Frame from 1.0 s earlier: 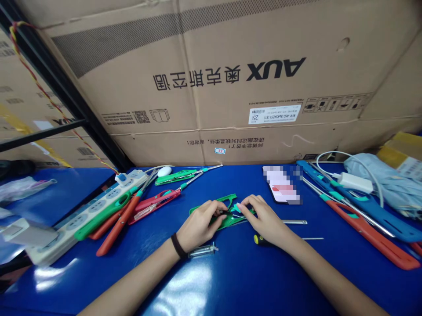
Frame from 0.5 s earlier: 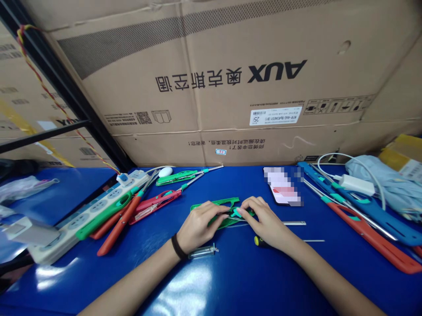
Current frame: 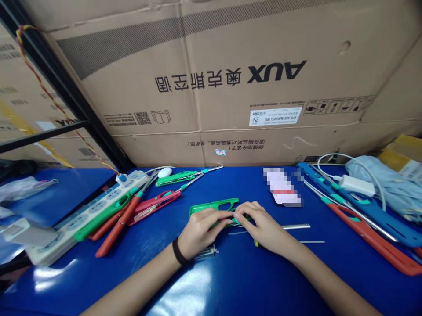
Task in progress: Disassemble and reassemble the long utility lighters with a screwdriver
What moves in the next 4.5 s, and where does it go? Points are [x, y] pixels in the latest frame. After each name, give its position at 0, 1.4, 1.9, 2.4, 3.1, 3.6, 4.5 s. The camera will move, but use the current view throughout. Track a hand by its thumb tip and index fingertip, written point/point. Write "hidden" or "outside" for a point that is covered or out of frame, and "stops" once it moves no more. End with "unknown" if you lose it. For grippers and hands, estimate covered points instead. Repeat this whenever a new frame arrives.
open green lighter body: [229, 223] [226, 222] [226, 220] [219, 220] [222, 221] [222, 220] [227, 218]
left hand: [230, 223]/[236, 216] [227, 218]/[228, 216] [226, 214]/[227, 214] [225, 227]/[221, 215] [226, 227]/[221, 218] [227, 227]/[224, 217] [227, 225]/[229, 216]
right hand: [234, 214]/[235, 223] [235, 213]/[234, 210] [231, 211]/[233, 211] [229, 209]/[231, 210] [228, 209]/[229, 210] [229, 209]/[230, 210] [240, 213]/[240, 216]

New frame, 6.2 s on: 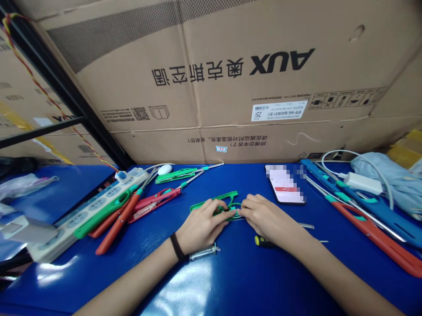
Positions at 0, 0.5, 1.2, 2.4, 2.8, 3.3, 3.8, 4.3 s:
metal lighter nozzle tube with teal collar: [304, 226] [305, 226] [262, 214] [262, 213] [261, 218] [261, 217] stops
right hand: [246, 214]/[241, 220] [246, 219]/[240, 221] [250, 215]/[249, 212] [255, 213]/[250, 213] [254, 218]/[248, 218] [253, 216]/[246, 217] [251, 215]/[242, 214] [246, 214]/[243, 215]

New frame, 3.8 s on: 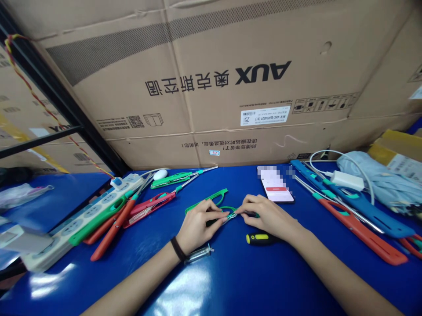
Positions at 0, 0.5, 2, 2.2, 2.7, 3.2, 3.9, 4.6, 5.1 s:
open green lighter body: [226, 217] [225, 217] [223, 219] [221, 220] [219, 220] [225, 217] [223, 220] [223, 221] [218, 225]
metal lighter nozzle tube with teal collar: [253, 215] [252, 214] [250, 212] [250, 212] [287, 222] [291, 226] stops
left hand: [226, 220]/[231, 214] [227, 220]/[231, 214] [226, 225]/[230, 215] [224, 224]/[228, 212] [225, 224]/[227, 216] [225, 224]/[227, 221] [229, 231]/[228, 222] [225, 228]/[228, 220] [217, 231]/[228, 217]
right hand: [244, 215]/[235, 215] [238, 215]/[237, 216] [237, 215]/[235, 216] [236, 216]/[234, 216] [232, 219]/[228, 217] [238, 222]/[225, 220] [232, 216]/[232, 218] stops

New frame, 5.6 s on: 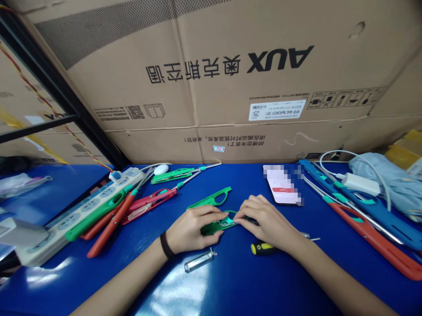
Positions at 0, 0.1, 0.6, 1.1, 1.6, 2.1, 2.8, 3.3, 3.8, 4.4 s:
metal lighter nozzle tube with teal collar: [305, 235] [305, 235] [305, 235] [305, 235] [305, 235] [305, 235] [265, 225] [265, 214] stops
left hand: [221, 231]/[232, 216] [222, 231]/[232, 220] [224, 231]/[232, 221] [224, 229]/[232, 225] [223, 229]/[225, 227] [222, 228]/[222, 227] [224, 228]/[232, 218] [223, 228]/[233, 221] [224, 228]/[231, 222] [221, 225]/[229, 219]
right hand: [238, 220]/[237, 222] [238, 220]/[236, 223] [238, 221]/[235, 225] [234, 220]/[234, 220] [231, 220]/[233, 220] [232, 220]/[231, 224] [260, 229]/[261, 220] [256, 217]/[255, 216] [251, 220]/[253, 218] [248, 214]/[249, 214]

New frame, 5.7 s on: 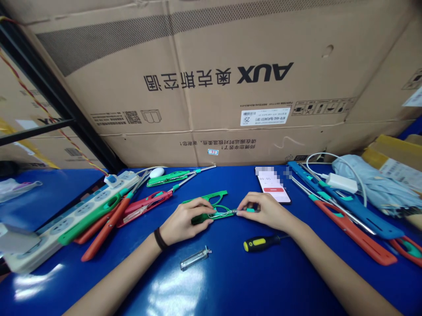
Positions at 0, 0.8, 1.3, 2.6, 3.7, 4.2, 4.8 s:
open green lighter body: [213, 215] [213, 217] [213, 217] [208, 216] [199, 221] stops
clear lighter fuel tank: [195, 258] [195, 258] [195, 258] [195, 258] [186, 218] [190, 220] [193, 218]
left hand: [211, 220]/[219, 214] [212, 223]/[221, 214] [212, 222]/[216, 219] [183, 185]/[181, 187] [184, 223]/[190, 220] [190, 225]/[197, 220] [193, 223]/[200, 217]
right hand: [238, 214]/[239, 213] [237, 215]/[240, 217] [238, 215]/[240, 220] [239, 214]/[239, 218] [211, 222]/[212, 220] [213, 218]/[214, 219] [214, 215]/[214, 218]

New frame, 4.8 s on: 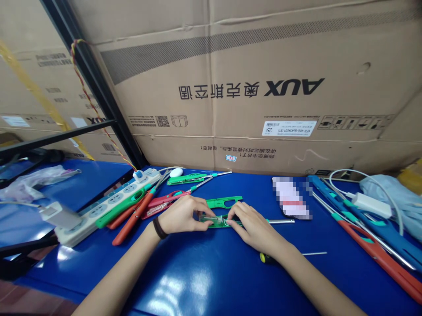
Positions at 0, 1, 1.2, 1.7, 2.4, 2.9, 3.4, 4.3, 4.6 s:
left hand: [211, 224]/[217, 220] [210, 224]/[216, 219] [210, 224]/[217, 219] [211, 224]/[217, 220] [214, 225]/[219, 220] [216, 223]/[220, 216] [218, 223]/[223, 219] [218, 225]/[226, 224] [218, 226]/[225, 226]

